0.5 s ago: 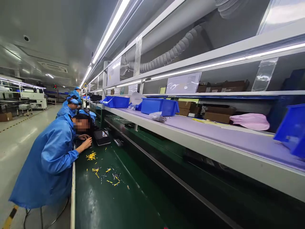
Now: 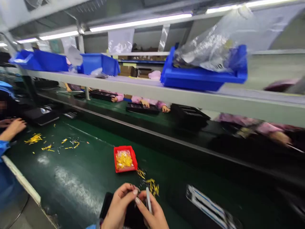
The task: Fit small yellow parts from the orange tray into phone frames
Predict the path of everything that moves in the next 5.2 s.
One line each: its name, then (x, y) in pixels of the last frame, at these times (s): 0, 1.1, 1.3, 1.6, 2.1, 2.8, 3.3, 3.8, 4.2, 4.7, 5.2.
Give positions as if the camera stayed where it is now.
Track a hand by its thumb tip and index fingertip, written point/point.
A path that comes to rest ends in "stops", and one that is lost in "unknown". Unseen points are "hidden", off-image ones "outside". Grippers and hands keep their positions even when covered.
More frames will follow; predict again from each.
silver tweezers: (149, 200) outside outside outside outside outside outside outside outside outside outside
small dark phone part: (137, 190) hidden hidden hidden outside outside outside outside outside stops
left hand: (137, 193)/(135, 194) outside outside outside outside outside outside outside outside outside outside
right hand: (135, 202)/(134, 205) outside outside outside outside outside outside outside outside outside outside

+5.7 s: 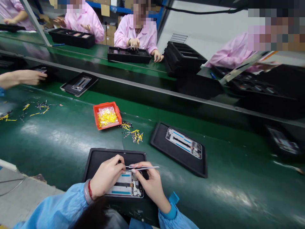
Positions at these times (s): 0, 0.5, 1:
left hand: (121, 166)/(123, 172) (118, 168)/(121, 174) (121, 174)/(123, 173)

